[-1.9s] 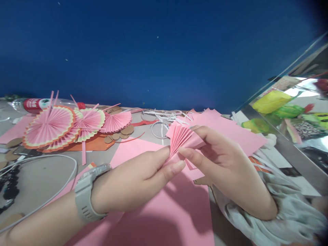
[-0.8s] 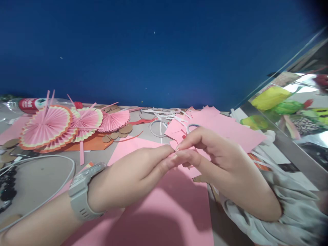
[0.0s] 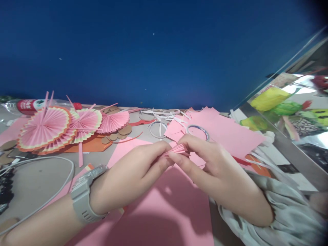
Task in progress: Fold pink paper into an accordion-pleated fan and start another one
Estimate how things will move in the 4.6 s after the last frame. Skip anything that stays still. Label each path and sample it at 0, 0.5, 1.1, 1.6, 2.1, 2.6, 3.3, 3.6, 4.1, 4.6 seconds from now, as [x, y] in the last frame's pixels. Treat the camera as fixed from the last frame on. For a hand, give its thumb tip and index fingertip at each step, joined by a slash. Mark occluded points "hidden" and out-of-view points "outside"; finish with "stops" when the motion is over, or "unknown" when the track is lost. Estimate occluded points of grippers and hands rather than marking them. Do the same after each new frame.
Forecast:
accordion-pleated pink paper: [173, 151] [168, 156] [170, 158] [171, 158] [175, 159] [181, 163] [171, 161] [166, 148] [170, 158] [172, 160]
left hand: [175, 155]/[164, 169] [176, 158]/[169, 172] [179, 162]/[179, 174] [176, 162]/[175, 172] [182, 163]/[180, 177] [181, 163]/[164, 179] [181, 162]/[172, 172] [173, 151]/[177, 155] [167, 151]/[180, 144] [169, 154]/[180, 138]
right hand: [173, 154]/[186, 164] [172, 154]/[185, 166] [172, 152]/[187, 168] [172, 151]/[187, 168] [178, 152]/[187, 167] [199, 140]/[213, 160] [186, 141]/[191, 154] [172, 145]/[177, 151] [174, 141]/[180, 153] [176, 138]/[180, 149]

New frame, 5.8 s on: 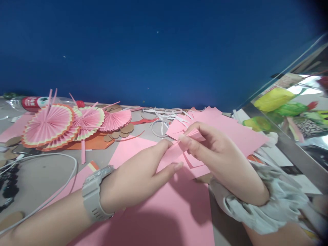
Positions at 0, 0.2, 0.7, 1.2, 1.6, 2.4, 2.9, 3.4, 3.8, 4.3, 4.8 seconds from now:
accordion-pleated pink paper: [172, 154] [172, 154] [174, 148] [177, 147] [193, 142] [189, 127] [195, 124] [192, 126] [192, 125] [193, 123] [219, 149]
left hand: [180, 162]/[171, 163] [180, 158]/[170, 163] [177, 151]/[166, 166] [185, 163]/[164, 163] [191, 179]/[179, 146] [160, 130]/[163, 133] [159, 132]/[167, 126] [159, 127]/[160, 137] [158, 124]/[157, 139] [148, 127]/[165, 121] outside/[190, 147]
right hand: [180, 135]/[188, 144] [181, 135]/[190, 143] [179, 136]/[187, 146] [191, 127]/[199, 138] [212, 117]/[220, 130] [217, 112]/[227, 121] [223, 107]/[233, 116] [220, 110]/[230, 119] [218, 110]/[230, 119] [223, 109]/[231, 116] [238, 118]/[251, 121]

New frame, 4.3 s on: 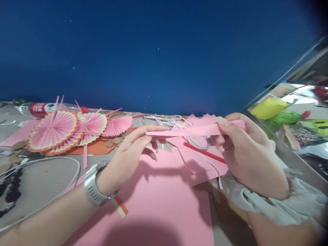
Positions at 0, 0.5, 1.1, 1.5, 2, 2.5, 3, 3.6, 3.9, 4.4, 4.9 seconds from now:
accordion-pleated pink paper: [191, 131] [216, 156] [203, 159] [202, 154] [193, 138] [217, 133] [223, 130] [206, 132] [207, 137] [190, 150] [178, 151]
left hand: [150, 134]/[165, 129] outside/[188, 154] [192, 184]/[174, 185] [177, 165]/[172, 179] [171, 152]/[168, 170] [185, 162]/[181, 172] [180, 157]/[179, 173] [178, 159]/[174, 177] [179, 162]/[170, 181] [183, 175]/[176, 185] [174, 159]/[172, 167]
right hand: [217, 119]/[225, 126] [230, 128]/[243, 132] [216, 135]/[224, 138] [218, 132]/[226, 135] [178, 150]/[175, 148] [188, 142]/[195, 156] [183, 147]/[187, 161] [173, 151]/[185, 165] [190, 138]/[199, 152] [184, 143]/[194, 159] [178, 152]/[184, 160]

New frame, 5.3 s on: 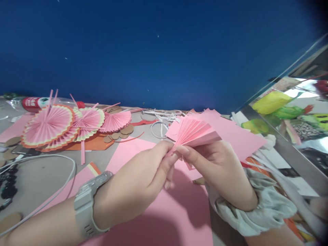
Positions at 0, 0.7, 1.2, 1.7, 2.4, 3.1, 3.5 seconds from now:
accordion-pleated pink paper: [176, 146] [178, 153] [179, 157] [186, 160] [193, 156] [183, 159] [178, 162]
left hand: [179, 154]/[175, 173] [177, 152]/[169, 176] [179, 154]/[170, 174] [189, 167]/[180, 172] [185, 162]/[174, 178] [182, 158]/[172, 175] [177, 154]/[175, 175]
right hand: [175, 145]/[179, 158] [179, 141]/[190, 147] [181, 137]/[193, 149] [210, 128]/[216, 142] [204, 128]/[217, 143] [189, 136]/[197, 148] [191, 135]/[198, 146]

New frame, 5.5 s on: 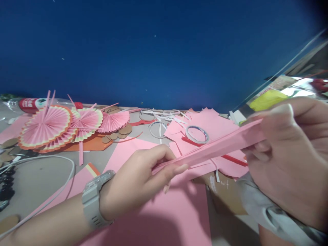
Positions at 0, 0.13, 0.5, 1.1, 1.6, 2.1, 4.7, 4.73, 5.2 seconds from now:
accordion-pleated pink paper: [205, 152] [209, 151] [225, 166] [192, 145] [176, 155] [155, 155] [148, 172] stops
left hand: [182, 164]/[172, 174] [181, 165]/[172, 173] [186, 178]/[183, 180] [175, 162]/[168, 170] [172, 162]/[163, 170] [142, 156]/[134, 162] [128, 172]/[129, 173] [128, 172]/[129, 173] [124, 170]/[127, 173]

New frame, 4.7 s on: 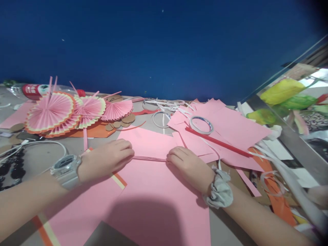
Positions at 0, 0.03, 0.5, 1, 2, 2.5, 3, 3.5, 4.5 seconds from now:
accordion-pleated pink paper: [150, 159] [150, 159] [150, 158] [151, 157] [158, 157] [153, 157] [151, 161] [153, 165] [155, 156]
left hand: [131, 158]/[132, 159] [131, 158]/[132, 159] [128, 156]/[130, 160] [120, 155]/[130, 157] [143, 153]/[143, 154] [145, 159]/[147, 153] [147, 160]/[146, 162] [150, 164]/[150, 166] [143, 155]/[137, 156]
right hand: [172, 162]/[168, 163] [171, 162]/[168, 162] [177, 162]/[174, 163] [183, 170]/[172, 162] [178, 168]/[174, 163] [168, 158]/[170, 160] [160, 163]/[158, 161] [159, 167]/[156, 168] [172, 156]/[174, 161]

